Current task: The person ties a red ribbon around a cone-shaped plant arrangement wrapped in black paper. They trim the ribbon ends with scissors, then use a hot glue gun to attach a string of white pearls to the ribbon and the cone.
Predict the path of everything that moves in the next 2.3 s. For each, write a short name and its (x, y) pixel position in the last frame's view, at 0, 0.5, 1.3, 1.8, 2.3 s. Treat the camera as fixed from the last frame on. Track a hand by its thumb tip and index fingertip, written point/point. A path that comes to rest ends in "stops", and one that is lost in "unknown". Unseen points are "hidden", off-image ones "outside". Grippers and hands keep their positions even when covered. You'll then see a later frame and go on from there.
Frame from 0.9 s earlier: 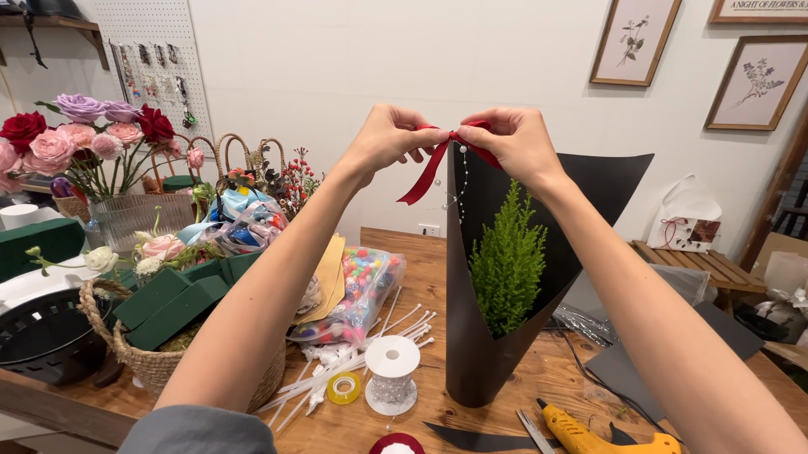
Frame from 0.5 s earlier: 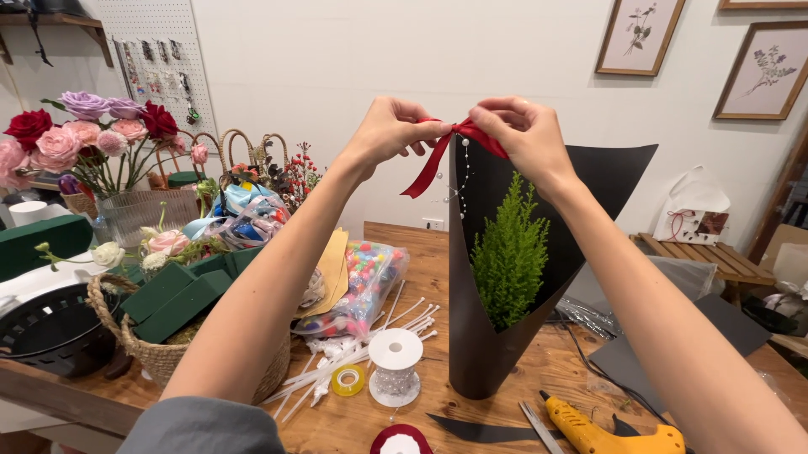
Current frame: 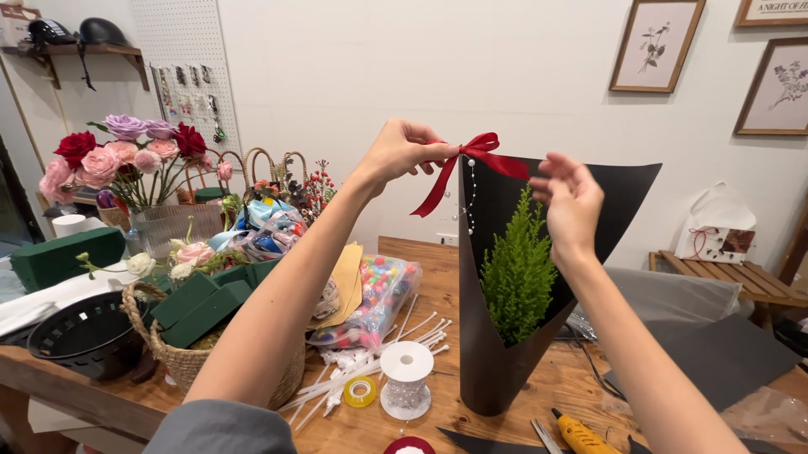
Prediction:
right hand: (553, 172)/(546, 156) (481, 199)/(484, 192) (468, 214)/(463, 220) (493, 238)/(488, 242) (478, 415)/(478, 426)

